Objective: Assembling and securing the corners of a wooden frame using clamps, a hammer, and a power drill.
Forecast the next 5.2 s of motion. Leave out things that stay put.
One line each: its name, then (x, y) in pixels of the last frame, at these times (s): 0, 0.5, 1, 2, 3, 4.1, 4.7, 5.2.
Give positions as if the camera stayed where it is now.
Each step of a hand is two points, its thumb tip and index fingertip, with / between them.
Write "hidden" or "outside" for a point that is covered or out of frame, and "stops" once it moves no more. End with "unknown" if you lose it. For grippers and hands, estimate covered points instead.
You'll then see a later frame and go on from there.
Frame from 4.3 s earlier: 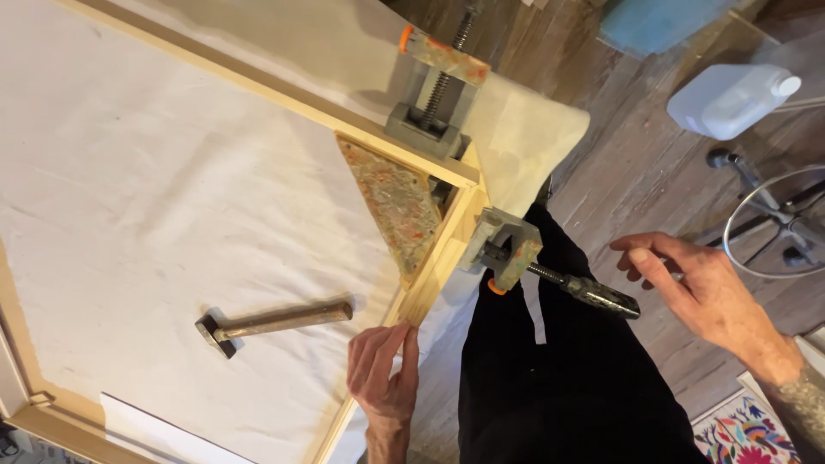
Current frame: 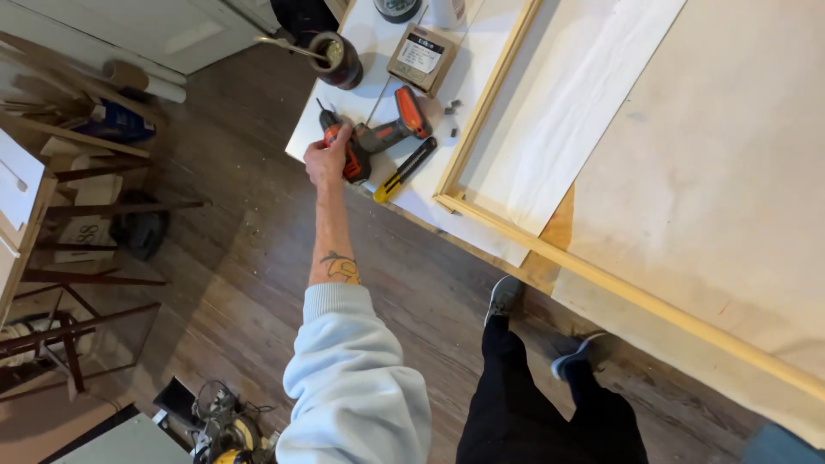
orange and black cordless drill: (361, 144) (369, 171) (370, 309) outside outside outside outside outside
left hand: (352, 128)/(332, 146) (351, 152)/(332, 159) (357, 300)/(345, 272) outside outside outside outside outside

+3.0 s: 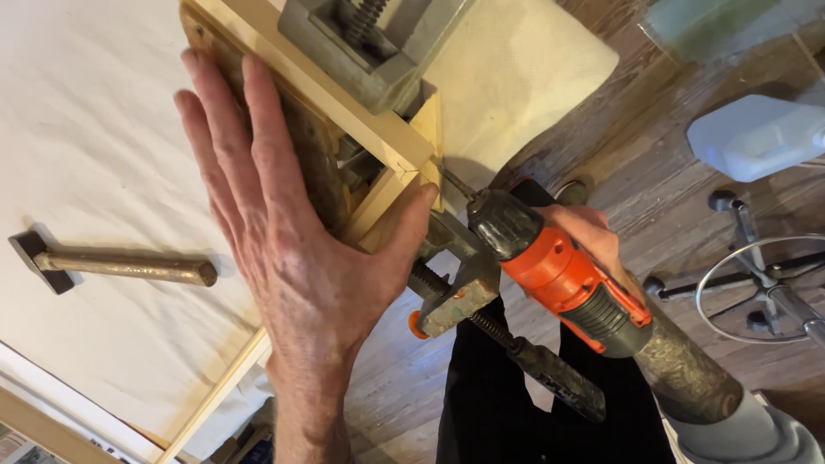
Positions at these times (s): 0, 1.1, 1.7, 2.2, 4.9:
orange and black cordless drill: (557, 273) (527, 260) (536, 258) (550, 257) (539, 258)
left hand: (424, 191)/(248, 84) (412, 189)/(255, 83) (405, 186)/(233, 91) (381, 202)/(233, 131) (265, 134)/(265, 155)
right hand: (521, 272)/(522, 222) (504, 255)/(508, 223) (502, 272)/(516, 235) (506, 268)/(520, 241) (502, 261)/(503, 233)

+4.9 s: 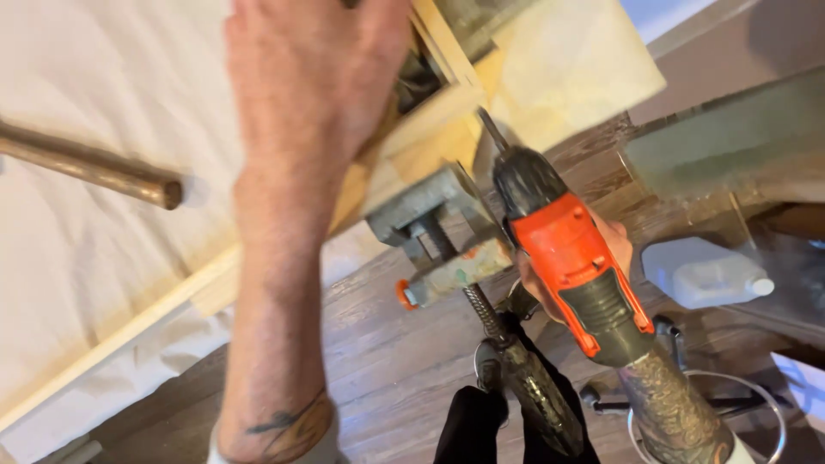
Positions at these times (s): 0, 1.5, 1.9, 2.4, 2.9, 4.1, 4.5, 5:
orange and black cordless drill: (567, 251) (572, 275) (555, 277) (566, 288) (581, 297) (569, 300) (572, 304) (577, 308)
left hand: outside/(354, 3) (383, 151)/(275, 28) (394, 136)/(309, 51) (402, 146)/(365, 115) (397, 144)/(364, 121) (424, 41)/(354, 25) (416, 27)/(351, 11) (395, 27)/(332, 5)
right hand: (526, 247)/(533, 218) (515, 253)/(537, 243) (499, 263)/(515, 233) (515, 268)/(533, 235) (529, 276)/(543, 253) (524, 260)/(543, 267) (528, 271)/(543, 273) (528, 272)/(539, 270)

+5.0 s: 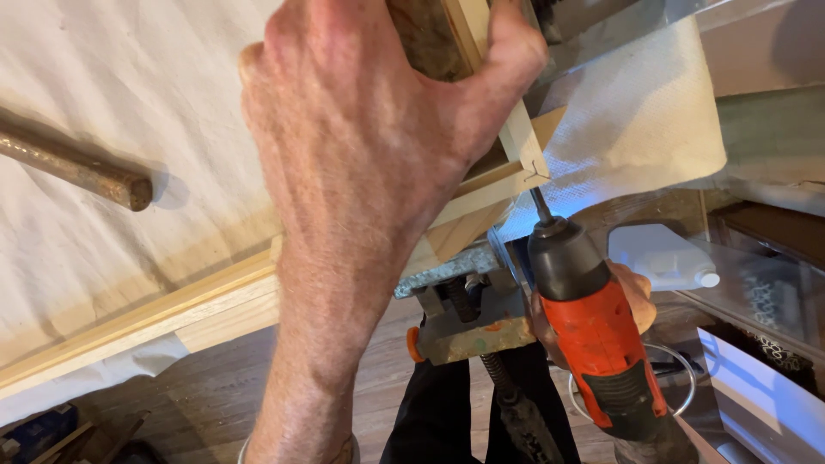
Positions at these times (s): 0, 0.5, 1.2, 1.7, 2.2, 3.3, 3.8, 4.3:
orange and black cordless drill: (593, 331) (595, 334) (589, 330) (585, 330) (571, 330) outside outside outside
left hand: (476, 11)/outside (442, 64)/(399, 37) (506, 18)/outside (509, 25)/outside (498, 28)/outside (472, 56)/(463, 39) outside outside
right hand: (542, 285)/(556, 287) (540, 291)/(557, 294) (539, 290)/(557, 287) (539, 289)/(560, 291) (534, 280)/(555, 282) (543, 457)/(554, 413) unknown

